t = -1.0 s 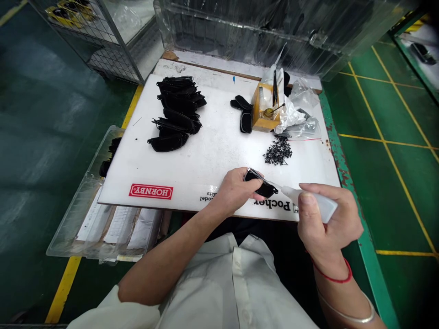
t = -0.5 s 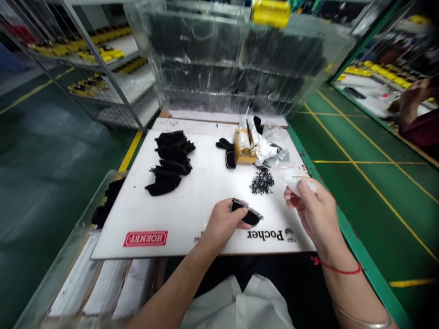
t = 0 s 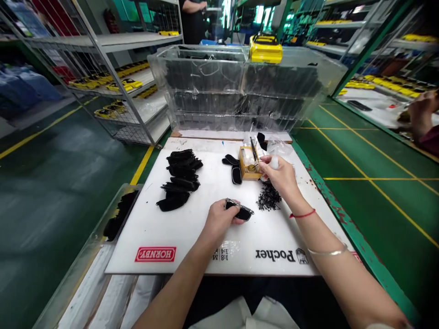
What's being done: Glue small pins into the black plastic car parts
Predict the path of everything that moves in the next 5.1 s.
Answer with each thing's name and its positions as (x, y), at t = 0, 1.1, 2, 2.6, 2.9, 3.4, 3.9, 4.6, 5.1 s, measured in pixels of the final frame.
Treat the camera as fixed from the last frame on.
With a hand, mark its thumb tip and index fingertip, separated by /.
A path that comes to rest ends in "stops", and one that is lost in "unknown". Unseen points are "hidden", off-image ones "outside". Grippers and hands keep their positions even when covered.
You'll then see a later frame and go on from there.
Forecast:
white glue bottle with long nozzle: (274, 163) (285, 205) (307, 170) (268, 165) (297, 171) (274, 200) (271, 202) (269, 203) (297, 177)
thin metal applicator stick: (257, 165) (254, 203) (271, 168) (253, 164) (262, 169) (244, 197) (243, 199) (243, 198) (267, 174)
right hand: (260, 163)/(261, 161) (266, 200)/(268, 193) (286, 162)/(289, 157) (258, 163)/(258, 159) (277, 163)/(281, 156) (255, 194)/(256, 186) (254, 198)/(255, 189) (252, 198)/(253, 190) (277, 170)/(280, 164)

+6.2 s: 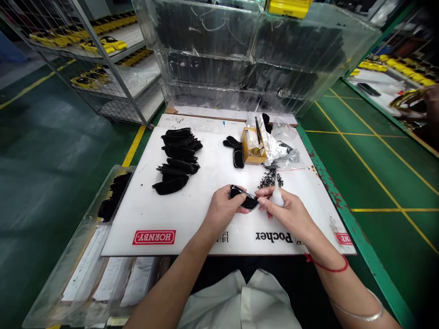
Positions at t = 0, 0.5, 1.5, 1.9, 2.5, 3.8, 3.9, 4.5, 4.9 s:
black plastic car part with silver trim: (245, 198) (254, 211) (264, 213) (258, 214) (254, 216) (256, 224) (256, 225) (268, 229) (269, 233)
white glue bottle with long nozzle: (277, 196) (295, 219) (306, 221) (296, 218) (289, 219) (278, 196) (277, 196) (296, 210) (298, 215)
left hand: (247, 194)/(247, 192) (259, 214)/(257, 206) (270, 216)/(267, 211) (265, 219)/(258, 208) (258, 218)/(255, 210) (258, 207)/(257, 218) (259, 208)/(257, 217) (272, 214)/(271, 219) (273, 218)/(272, 224)
right hand: (260, 199)/(257, 195) (272, 215)/(271, 210) (282, 216)/(280, 209) (275, 216)/(273, 211) (270, 218)/(268, 215) (272, 197)/(272, 195) (272, 195)/(272, 195) (278, 211)/(278, 219) (279, 216)/(275, 218)

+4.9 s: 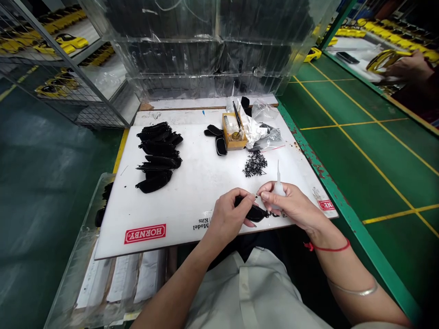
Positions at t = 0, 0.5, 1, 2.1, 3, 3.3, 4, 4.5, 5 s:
black plastic car part with silver trim: (252, 211) (253, 212) (255, 214) (244, 206) (261, 224) (265, 227) (268, 232) (266, 231) (264, 229)
white glue bottle with long nozzle: (279, 190) (275, 194) (280, 200) (261, 209) (277, 203) (279, 205) (278, 207) (282, 208) (293, 225)
left hand: (254, 197)/(256, 202) (254, 196)/(256, 206) (256, 198)/(257, 207) (246, 214)/(247, 199) (252, 211)/(256, 206) (257, 213)/(258, 209) (263, 213)/(263, 212) (264, 213)/(265, 212) (261, 213)/(263, 211)
right hand: (260, 194)/(259, 197) (255, 202)/(256, 199) (260, 201)/(259, 199) (253, 208)/(250, 206) (258, 207)/(257, 204) (260, 211)/(257, 209) (263, 214)/(261, 212) (262, 212)/(263, 212) (270, 221)/(264, 210)

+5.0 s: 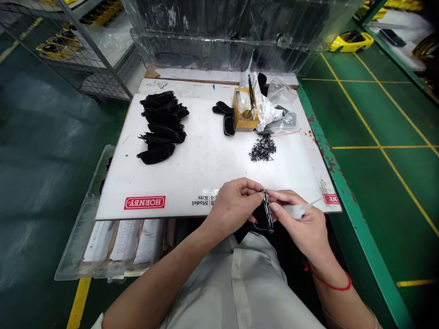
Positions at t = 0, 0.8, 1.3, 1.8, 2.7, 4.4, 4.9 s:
black plastic car part with silver trim: (264, 212) (265, 210) (259, 206) (256, 190) (257, 187) (249, 179) (247, 176)
white glue bottle with long nozzle: (296, 211) (297, 198) (301, 191) (328, 196) (296, 192) (300, 131) (263, 106)
left hand: (263, 195)/(265, 194) (261, 193)/(264, 191) (259, 188)/(260, 186) (250, 184)/(253, 174) (249, 185)/(251, 174) (243, 176)/(244, 167) (244, 176)/(241, 166)
right hand: (272, 205)/(267, 194) (278, 196)/(278, 184) (296, 193)/(289, 181) (306, 189)/(314, 182) (283, 181)/(284, 179) (289, 133)/(299, 131) (251, 106)/(250, 104)

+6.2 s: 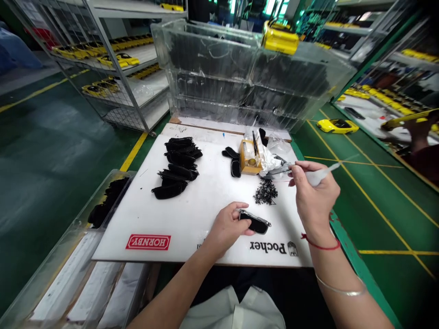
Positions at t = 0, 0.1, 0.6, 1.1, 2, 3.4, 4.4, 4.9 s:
black plastic car part with silver trim: (254, 222) (253, 223) (253, 223) (253, 227) (260, 241) (261, 243) (263, 252) (264, 255)
white glue bottle with long nozzle: (317, 176) (317, 167) (283, 169) (285, 206) (286, 214) (288, 230) (291, 231) (293, 234)
thin metal applicator stick: (280, 172) (282, 163) (256, 160) stops
small black pin: hidden hidden hidden hidden (268, 214) (265, 230) (267, 232) (269, 234)
left hand: (251, 221)/(250, 209) (251, 222)/(251, 210) (251, 223)/(250, 215) (253, 225)/(254, 220) (264, 228)/(262, 232) (264, 235)/(267, 242) (267, 238)/(268, 247) (269, 239)/(267, 249)
right hand: (295, 169)/(296, 164) (298, 157)/(299, 154) (271, 167)/(270, 162) (277, 206)/(274, 205) (271, 214)/(267, 211) (269, 230)/(267, 230) (271, 233)/(267, 230) (272, 234)/(270, 233)

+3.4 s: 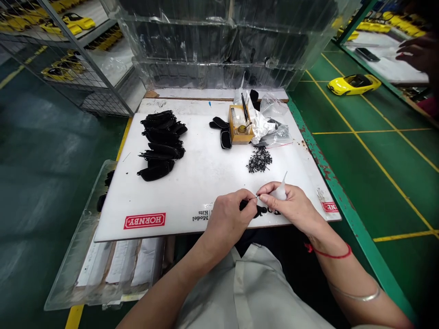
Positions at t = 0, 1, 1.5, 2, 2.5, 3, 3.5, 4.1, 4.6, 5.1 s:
black plastic car part with silver trim: (252, 208) (255, 215) (256, 218) (255, 213) (256, 211) (254, 210) (255, 210) (261, 208) stops
white glue bottle with long nozzle: (280, 193) (282, 193) (284, 196) (293, 203) (297, 217) (288, 215) (291, 213) (297, 217) (297, 220) (294, 226)
small black pin: (257, 196) (259, 198) (261, 199) (266, 200) (273, 207) hidden hidden hidden hidden hidden
left hand: (254, 201)/(259, 207) (258, 203)/(260, 211) (260, 203)/(259, 212) (254, 197)/(257, 204) (252, 195)/(256, 202) (249, 196)/(254, 202) (253, 205)/(253, 200) (268, 207)/(267, 210) (268, 208)/(268, 213) (264, 210)/(264, 212)
right hand: (260, 195)/(259, 196) (262, 198)/(259, 195) (264, 199)/(262, 198) (272, 201)/(273, 202) (280, 212)/(277, 211) (269, 212)/(269, 202) (268, 210)/(266, 204) (273, 213)/(271, 205) (272, 215)/(270, 208) (271, 218)/(267, 207)

